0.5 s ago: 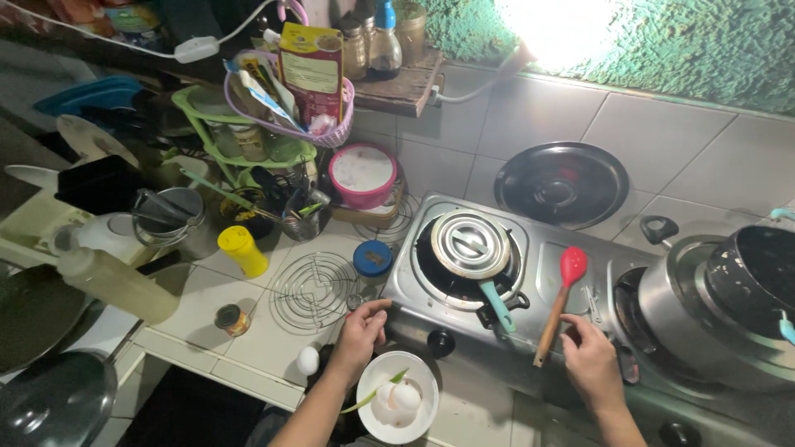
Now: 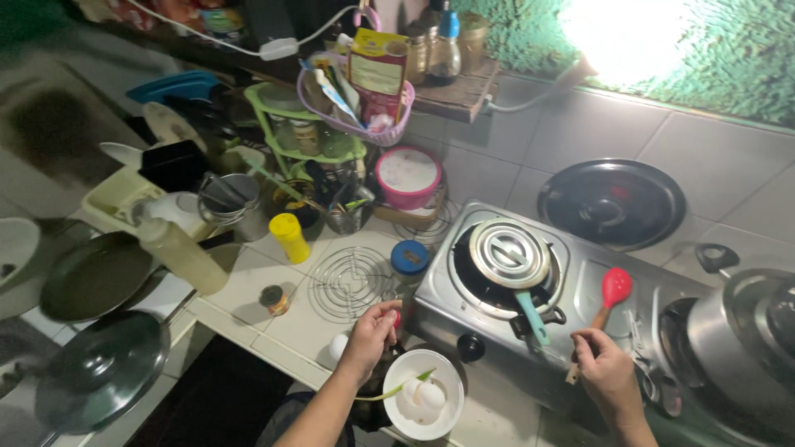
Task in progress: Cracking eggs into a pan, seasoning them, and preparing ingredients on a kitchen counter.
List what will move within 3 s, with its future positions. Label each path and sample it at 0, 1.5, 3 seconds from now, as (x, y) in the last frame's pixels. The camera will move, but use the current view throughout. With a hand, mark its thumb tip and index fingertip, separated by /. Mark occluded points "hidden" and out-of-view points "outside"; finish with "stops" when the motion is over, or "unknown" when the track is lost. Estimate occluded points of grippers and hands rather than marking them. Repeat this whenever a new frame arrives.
left hand: (394, 314)/(402, 306) (395, 313)/(385, 277) (433, 321)/(431, 294)
right hand: (577, 338)/(574, 337) (557, 357)/(562, 346) (454, 315)/(450, 306)

